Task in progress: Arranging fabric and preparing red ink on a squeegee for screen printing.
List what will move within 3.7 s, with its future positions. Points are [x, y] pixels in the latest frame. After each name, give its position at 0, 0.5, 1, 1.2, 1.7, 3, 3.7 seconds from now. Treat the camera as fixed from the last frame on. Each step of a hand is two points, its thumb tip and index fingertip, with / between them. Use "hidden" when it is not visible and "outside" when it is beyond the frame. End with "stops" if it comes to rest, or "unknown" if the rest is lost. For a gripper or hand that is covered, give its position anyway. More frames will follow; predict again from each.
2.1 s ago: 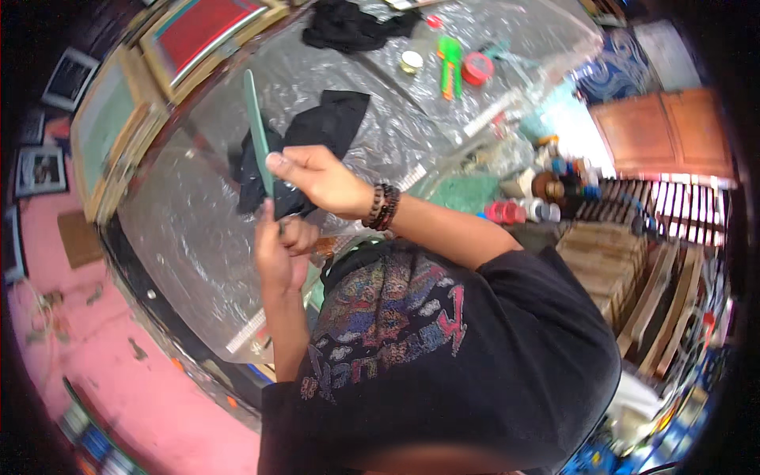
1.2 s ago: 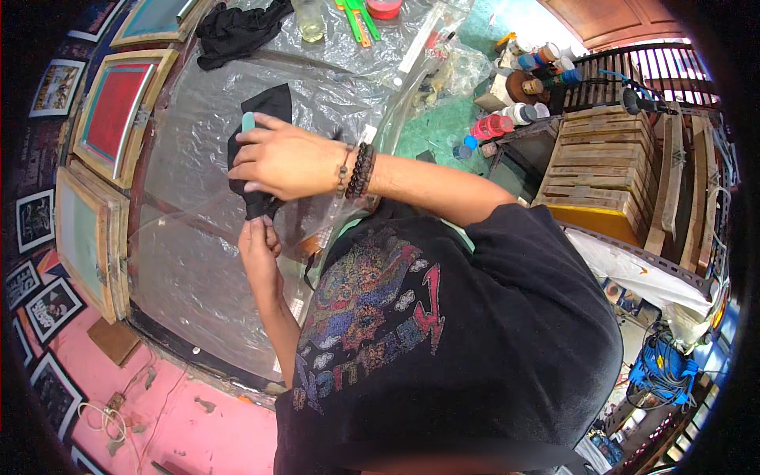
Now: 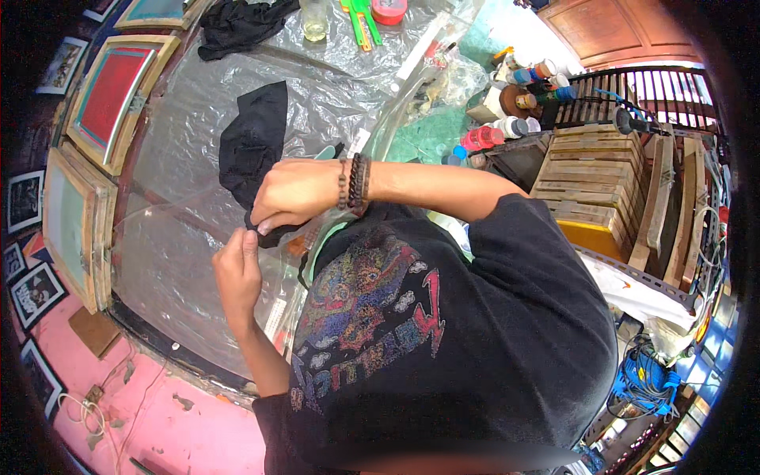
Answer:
teal plastic spatula: [325, 153] [311, 158] [245, 228] [256, 210] hidden [325, 158] [323, 157]
small black rag: [271, 232] [268, 240] [267, 228] [287, 194] [288, 207] [345, 171] [344, 167]
left hand: [249, 231]/[248, 246] [244, 231]/[251, 245] [242, 229]/[248, 244] [228, 245]/[234, 259] [260, 218]/[266, 227] [237, 250]/[226, 251] [229, 251]/[223, 251]
right hand: [273, 232]/[274, 217] [270, 232]/[273, 218] [268, 215]/[263, 205] [282, 169]/[281, 160] [278, 196]/[279, 184] [334, 145]/[348, 139] [333, 143]/[344, 138]

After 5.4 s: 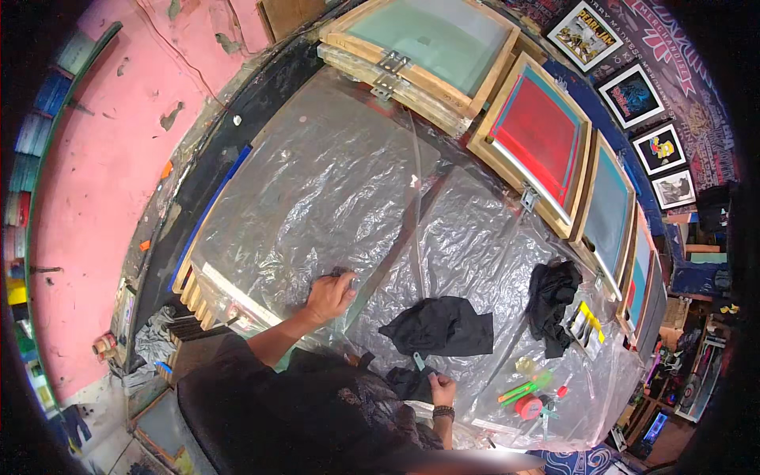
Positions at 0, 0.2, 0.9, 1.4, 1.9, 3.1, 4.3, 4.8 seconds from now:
teal plastic spatula: [420, 362] [421, 362] [421, 359] [466, 386] hidden [402, 367] [445, 309] [465, 354]
small black rag: [410, 381] [410, 381] [411, 381] [433, 390] [401, 385] [412, 388] [510, 367] [518, 356]
left hand: [356, 290]/[353, 275] [356, 290]/[354, 275] [355, 287]/[354, 272] [396, 311]/[393, 302] [395, 378]/[379, 368] [385, 348]/[370, 339] [378, 304]/[368, 314] [419, 358]/[401, 365]
right hand: [431, 373]/[434, 387] [431, 373]/[435, 387] [432, 372]/[435, 386] [463, 394]/[455, 394] [408, 387]/[419, 384] [422, 392]/[431, 379] [509, 383]/[513, 371] [509, 368]/[510, 353]

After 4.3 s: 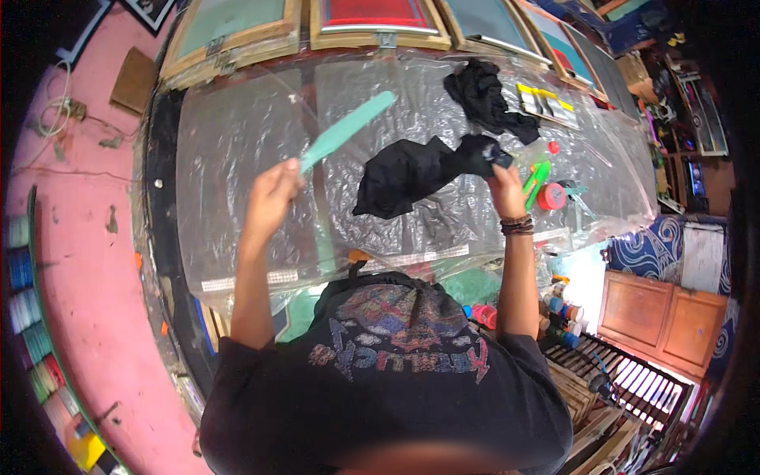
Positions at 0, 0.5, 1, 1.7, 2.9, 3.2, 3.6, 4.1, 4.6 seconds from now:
teal plastic spatula: [347, 128] [398, 149] [385, 170] [413, 164] [438, 155] [421, 195] [400, 145] [412, 154] [424, 178]
small black rag: [480, 154] [442, 115] [435, 151] [454, 115] [392, 206] [464, 167] [499, 160] [503, 144] [491, 148]
left hand: [292, 161]/[301, 182] [361, 177]/[362, 202] [344, 182]/[334, 203] [366, 188]/[364, 218] [374, 195]/[377, 229] [373, 204]/[372, 236] [350, 188]/[351, 217] [364, 198]/[360, 219] [378, 207]/[370, 223]
right hand: [492, 168]/[486, 157] [444, 129]/[436, 120] [429, 149]/[429, 151] [458, 135]/[447, 131] [405, 206]/[402, 179] [461, 167]/[466, 155] [530, 155]/[513, 143] [569, 172]/[503, 120] [473, 140]/[471, 132]

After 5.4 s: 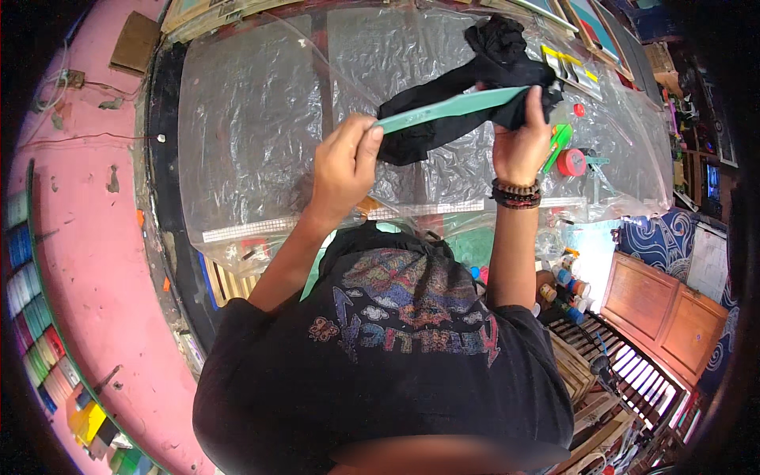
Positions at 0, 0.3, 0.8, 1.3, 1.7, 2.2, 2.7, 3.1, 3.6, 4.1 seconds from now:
teal plastic spatula: [451, 107] [445, 84] [465, 116] [456, 104] [408, 88] [440, 138] [488, 112] [522, 148] [573, 111] [573, 109]
small black rag: [520, 97] [518, 97] [510, 112] [455, 122] [479, 119] [478, 149] [486, 158] stops
left hand: [376, 127]/[372, 129] [361, 126]/[362, 114] [391, 156]/[389, 140] [399, 144]/[395, 166] [368, 114]/[369, 139] [423, 135]/[407, 160] [472, 141]/[470, 163] [513, 186]/[507, 201] [483, 218]/[478, 221] [491, 224]/[480, 226]
right hand: [543, 90]/[526, 75] [549, 96]/[529, 80] [519, 103]/[512, 90] [457, 109]/[449, 120] [472, 123]/[474, 133] [479, 179]/[493, 154] [470, 190]/[481, 192] [536, 173]/[525, 174] [588, 119]/[569, 118] [512, 188]/[502, 191]

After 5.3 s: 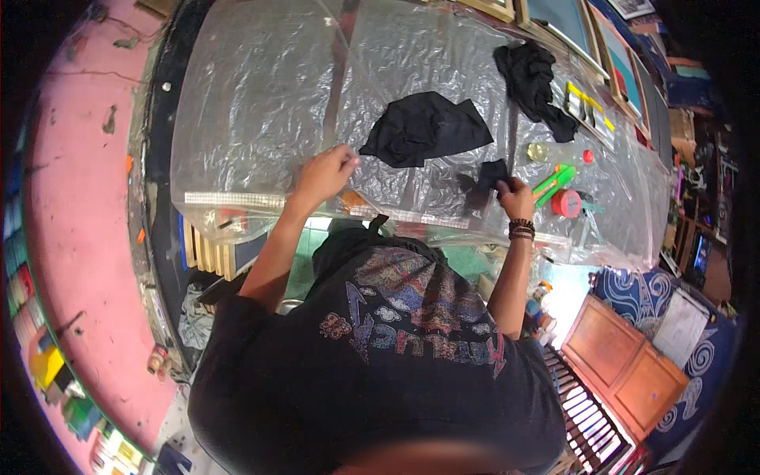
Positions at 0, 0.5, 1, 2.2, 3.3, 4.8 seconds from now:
small black rag: [490, 178] [526, 173] stops
long black fabric piece: [425, 128] [434, 127] [438, 126] [440, 120] [441, 43] [433, 43]
left hand: [359, 161]/[352, 157] [386, 133]/[382, 130] [395, 136]/[401, 122] [402, 78]/[396, 83] [404, 37]/[404, 27] [355, 44]/[363, 36]
right hand: [500, 183]/[509, 181] [481, 145]/[492, 143] [498, 114]/[495, 115] [507, 140]/[505, 144] [491, 80]/[494, 74] [499, 90]/[500, 84]

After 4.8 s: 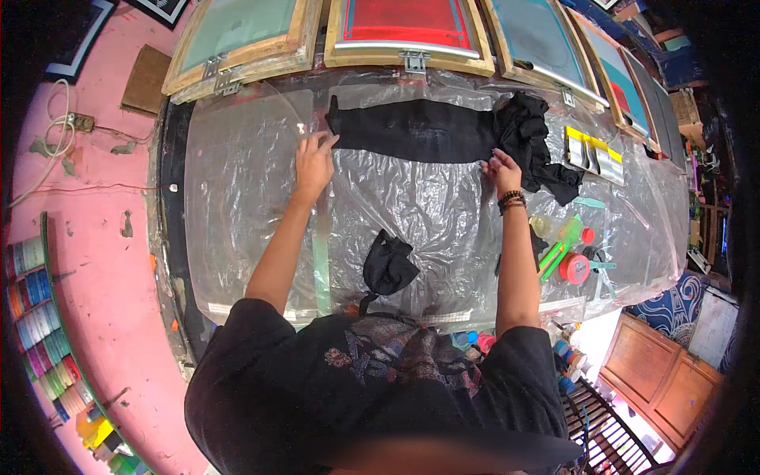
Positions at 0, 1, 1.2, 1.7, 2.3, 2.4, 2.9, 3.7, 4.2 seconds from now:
long black fabric piece: [388, 264] [407, 270] [428, 273] [441, 317] [428, 287] [438, 275] [436, 232] [423, 155] [417, 155]
left hand: [333, 152]/[338, 140] [384, 269]/[378, 259] [377, 262]/[372, 262] [445, 295]/[455, 256] [396, 286]/[395, 260] [393, 277]/[389, 258] [361, 237]/[375, 232] [353, 148]/[354, 131] [395, 191]/[395, 177]
right hand: [492, 160]/[493, 150] [450, 271]/[449, 270] [488, 270]/[490, 269] [468, 274]/[462, 266] [492, 279]/[500, 274] [508, 268]/[513, 269] [540, 192]/[532, 191] [497, 170]/[500, 171] [489, 173]/[496, 164]

